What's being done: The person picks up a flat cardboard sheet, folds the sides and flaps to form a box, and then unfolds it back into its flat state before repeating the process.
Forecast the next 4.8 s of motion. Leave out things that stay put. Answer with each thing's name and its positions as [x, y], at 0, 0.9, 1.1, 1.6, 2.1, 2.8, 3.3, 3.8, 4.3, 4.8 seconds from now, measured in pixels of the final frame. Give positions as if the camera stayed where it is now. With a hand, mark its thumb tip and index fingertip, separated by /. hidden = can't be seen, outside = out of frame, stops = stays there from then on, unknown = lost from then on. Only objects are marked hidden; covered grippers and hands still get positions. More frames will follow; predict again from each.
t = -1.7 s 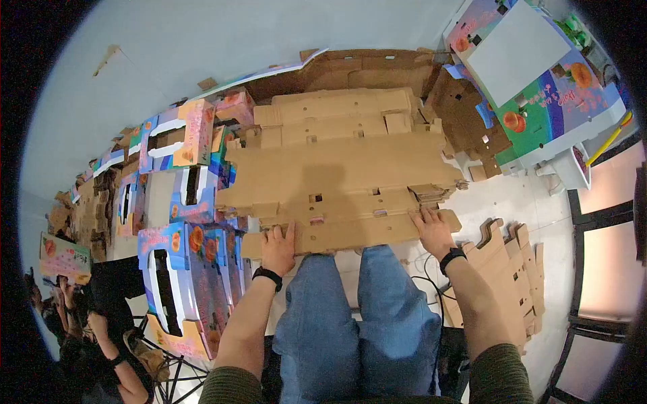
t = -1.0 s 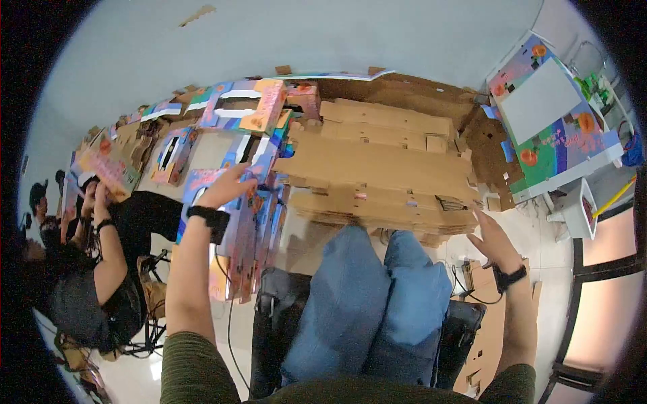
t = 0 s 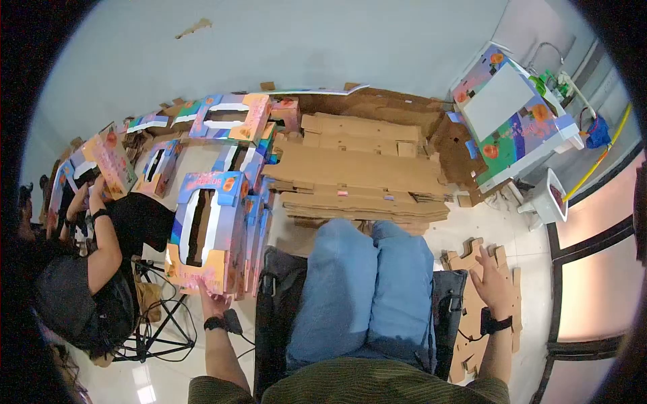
colorful peach-print cardboard box: [205, 230] [202, 194] [229, 173] [380, 282] [385, 289] [387, 287] [393, 295] [386, 284] [391, 289] [386, 280]
left hand: [195, 280]/[213, 284] [180, 268]/[189, 257] [179, 271]/[191, 255] [276, 311]/[288, 304] [382, 366]/[393, 338] [406, 353]/[421, 318] [403, 375]/[419, 333] [425, 280]/[427, 231] stops
right hand: [473, 272]/[484, 245] [485, 283]/[498, 258] [487, 289]/[501, 262] [470, 320]/[485, 289] [437, 355]/[446, 332] [432, 372]/[440, 362] [472, 323]/[479, 291] [459, 272]/[472, 231] [518, 244]/[528, 209] [523, 245]/[508, 244]

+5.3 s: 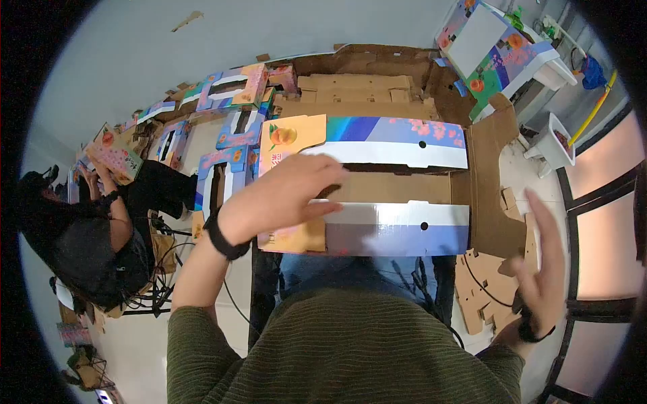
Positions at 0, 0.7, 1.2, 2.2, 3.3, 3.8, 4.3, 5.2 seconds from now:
colorful peach-print cardboard box: [366, 187] [363, 185] [367, 188] [371, 193] [356, 205] [360, 211] [362, 192] [366, 177]
left hand: [334, 211]/[348, 175] [324, 262]/[325, 239] [307, 287]/[312, 261] [240, 232]/[241, 198] [254, 234]/[249, 201] [234, 216]/[242, 195] [288, 131]/[306, 109] [274, 129]/[276, 101]
right hand: [506, 262]/[526, 202] [350, 252]/[345, 204] [371, 258]/[357, 211] [483, 217]/[485, 194] [524, 228]/[526, 216] [430, 300]/[433, 262] [434, 289]/[427, 269] [433, 286]/[425, 270]

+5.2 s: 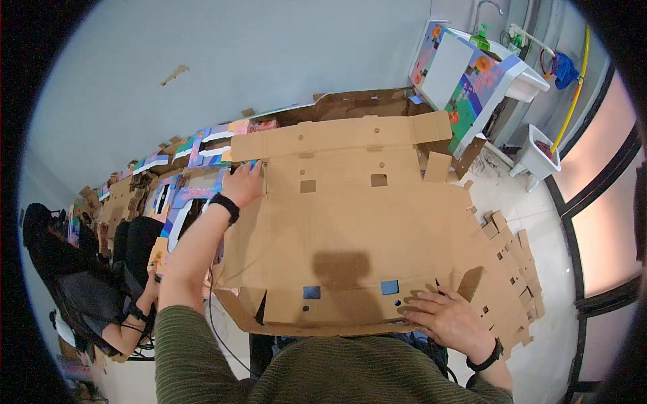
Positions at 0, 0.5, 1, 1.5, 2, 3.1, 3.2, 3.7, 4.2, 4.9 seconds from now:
colorful peach-print cardboard box: [346, 232] [334, 242] [321, 176] [326, 96] [334, 154] stops
colorful peach-print cardboard box: [204, 237] [204, 237] [204, 237] [204, 237] [204, 237] [204, 237] [204, 237] [204, 242] [201, 239] [192, 212]
left hand: [260, 190]/[259, 163] [173, 321]/[184, 260] [185, 190]/[202, 162] [227, 106]/[242, 77] [284, 197]/[291, 187] [187, 231]/[178, 225] [181, 260]/[169, 259] [192, 280]/[209, 288] [195, 280]/[213, 286] [179, 263]/[190, 256]
right hand: [417, 327]/[408, 313] [468, 309]/[444, 294] [476, 155]/[451, 137] [426, 87]/[409, 69] [383, 190]/[371, 179] [427, 175]/[417, 161] [438, 184]/[430, 168] [450, 210]/[446, 193] [452, 218]/[449, 200] [457, 216]/[453, 198]

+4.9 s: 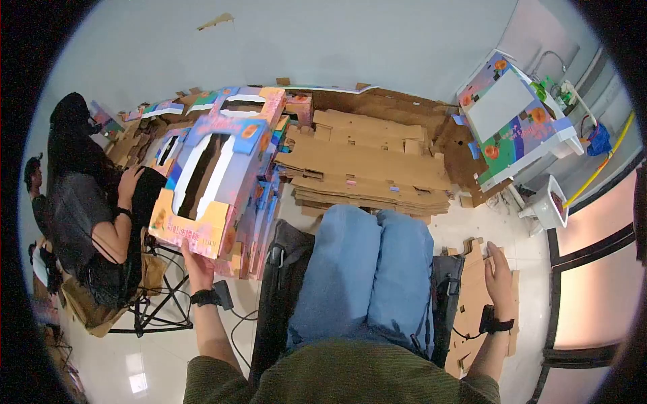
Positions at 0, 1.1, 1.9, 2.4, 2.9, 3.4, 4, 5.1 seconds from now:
colorful peach-print cardboard box: [207, 182] [379, 247] [380, 246] [381, 247] [380, 247] [379, 247] [373, 243] [379, 242]
left hand: [184, 240]/[195, 233] [385, 330]/[397, 291] [405, 317]/[410, 273] [407, 319]/[412, 273] [408, 320]/[412, 275] [407, 320]/[410, 276] [413, 331]/[430, 286] [428, 232]/[418, 193]
right hand: [489, 261]/[490, 244] [424, 329]/[422, 298] [424, 330]/[430, 318] [459, 258]/[468, 220] [445, 229]/[455, 199] [456, 221]/[459, 194] [449, 230]/[456, 199] [516, 198]/[518, 181]

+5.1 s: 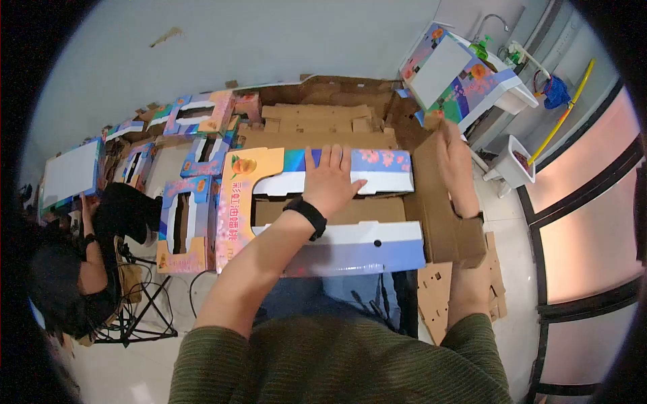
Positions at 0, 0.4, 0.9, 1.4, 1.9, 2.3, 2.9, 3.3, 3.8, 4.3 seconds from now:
colorful peach-print cardboard box: [326, 210] [323, 211] [329, 212] [329, 217] [332, 213] [331, 217] [331, 217] [323, 218] [321, 225] [314, 227]
left hand: [361, 184]/[344, 149] [366, 185]/[350, 150] [293, 241]/[300, 196] [296, 285]/[292, 251] [301, 291]/[298, 268] [272, 218]/[270, 181] [283, 177]/[277, 145] [225, 173]/[222, 136] [161, 195]/[168, 184] [160, 208]/[168, 205]
right hand: [441, 132]/[443, 118] [456, 178]/[445, 170] [481, 184]/[469, 175] [342, 296]/[338, 249] [322, 280]/[315, 233] [322, 285]/[315, 229] [319, 207]/[318, 153] [344, 223]/[345, 175] [457, 224]/[445, 212] [447, 243]/[447, 229]

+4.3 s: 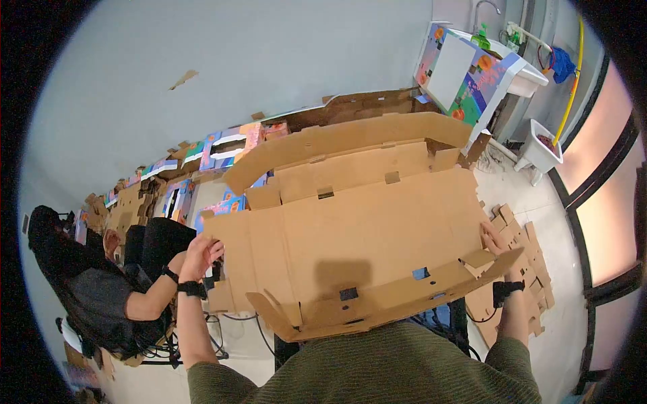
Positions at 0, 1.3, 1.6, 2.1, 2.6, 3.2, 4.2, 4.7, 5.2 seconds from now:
colorful peach-print cardboard box: [359, 237] [369, 229] [370, 225] [369, 230] [359, 196] [348, 94] [338, 85] [336, 77] [351, 154]
left hand: [210, 235]/[217, 232] [293, 220]/[278, 195] [281, 256]/[282, 229] [290, 337]/[295, 322] [210, 211]/[229, 176] [258, 85]/[268, 62] [206, 15]/[199, 4] [280, 83]/[286, 67] [308, 198]/[311, 189]
right hand: [485, 237]/[484, 223] [438, 185]/[439, 164] [477, 213]/[470, 189] [469, 305]/[460, 282] [515, 192]/[494, 168] [442, 71]/[426, 59] [476, 2]/outside [440, 73]/[433, 67] [402, 183]/[392, 174]

